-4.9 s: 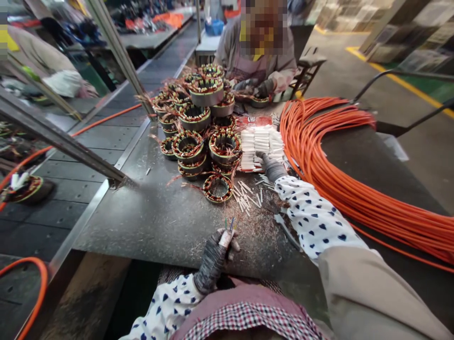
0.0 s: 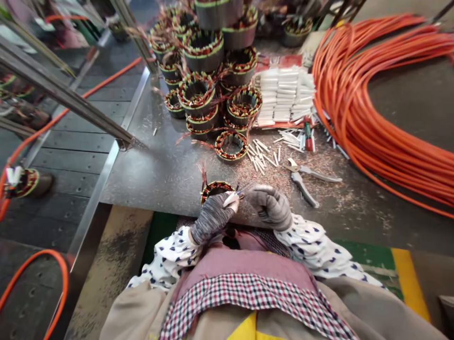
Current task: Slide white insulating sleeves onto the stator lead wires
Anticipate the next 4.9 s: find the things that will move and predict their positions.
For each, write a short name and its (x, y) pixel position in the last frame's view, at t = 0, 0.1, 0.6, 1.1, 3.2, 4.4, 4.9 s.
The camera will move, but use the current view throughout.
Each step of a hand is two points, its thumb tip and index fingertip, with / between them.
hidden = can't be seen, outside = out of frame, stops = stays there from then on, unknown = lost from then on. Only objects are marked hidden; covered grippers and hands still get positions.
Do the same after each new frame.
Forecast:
copper-wound stator: (215, 194) (215, 194) (215, 194) (215, 194) (228, 212) stops
orange cable with lead wires: (236, 196) (237, 196) (234, 199) (236, 212) (232, 192) (234, 201) (234, 198)
left hand: (236, 201)/(242, 198) (238, 201)/(242, 198) (238, 201)/(240, 199) (241, 205)/(239, 203) (234, 197)/(238, 189) (234, 203)/(240, 195) (235, 201)/(240, 195)
right hand: (250, 199)/(254, 195) (248, 196)/(251, 191) (245, 199)/(249, 203) (260, 199)/(266, 223) (242, 201)/(247, 193) (263, 187)/(264, 204) (256, 196)/(259, 201)

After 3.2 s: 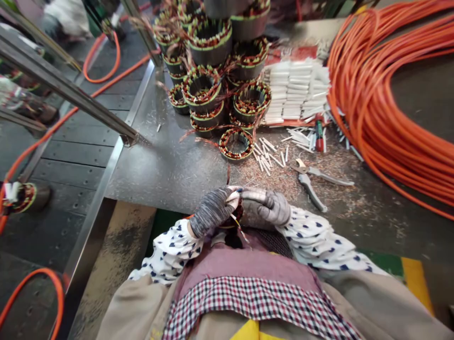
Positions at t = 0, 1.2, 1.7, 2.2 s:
orange cable with lead wires: (235, 194) (237, 202) (237, 199) (233, 204)
left hand: (237, 198)/(241, 190) (236, 204)/(243, 197) (238, 203)/(243, 196) (243, 208)/(239, 203)
right hand: (245, 204)/(251, 196) (268, 190)/(268, 208) (260, 199)/(263, 205) (244, 192)/(246, 184)

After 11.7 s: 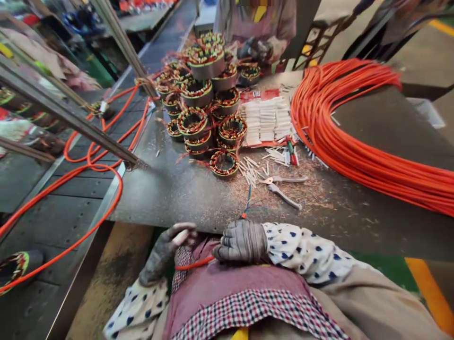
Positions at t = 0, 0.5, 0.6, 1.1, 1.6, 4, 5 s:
orange cable with lead wires: (244, 215) (233, 200) (230, 202) (230, 208) (231, 215) (238, 217) (235, 208)
thin white insulating sleeve: hidden hidden hidden hidden (285, 171) (247, 197) hidden
left hand: (194, 232)/(196, 230) (239, 204)/(239, 210) (233, 203)/(236, 210) (233, 208)/(233, 206) (238, 214)/(236, 215) (240, 217)/(238, 230) (237, 207)/(237, 207)

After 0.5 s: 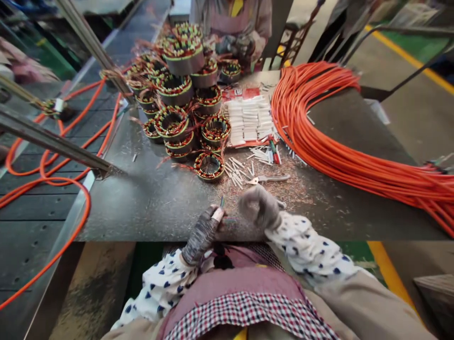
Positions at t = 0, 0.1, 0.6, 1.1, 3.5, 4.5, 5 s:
orange cable with lead wires: (221, 207) (218, 209) (219, 215) (220, 223) (227, 226) (224, 215) (221, 216)
thin white insulating sleeve: hidden hidden hidden (272, 175) (236, 204) hidden hidden
left hand: (227, 210)/(228, 216) (222, 209)/(224, 215) (222, 214)/(222, 211) (227, 222)/(225, 223) (230, 226)/(228, 238) (226, 214)/(225, 213) unknown

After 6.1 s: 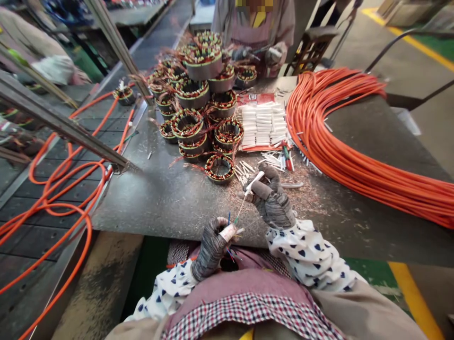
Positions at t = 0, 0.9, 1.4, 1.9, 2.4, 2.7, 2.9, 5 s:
white insulating sleeve: (255, 182) (235, 209) (231, 215) (231, 217) (235, 222) hidden hidden hidden
white insulating sleeve: hidden hidden hidden hidden (245, 187) (238, 205) (238, 209) hidden
left hand: (236, 226)/(232, 232) (238, 218)/(232, 211) (232, 219)/(232, 221) (232, 222)/(231, 222) (237, 225)/(236, 227) (236, 227)/(233, 224) (235, 224)/(230, 221) (235, 222)/(234, 232)
right hand: (252, 185)/(261, 168) (245, 217)/(233, 202) (254, 179)/(253, 172) (245, 172)/(249, 158) (244, 190)/(250, 176) (242, 200)/(240, 179) (241, 199)/(242, 181) (243, 185)/(251, 170)

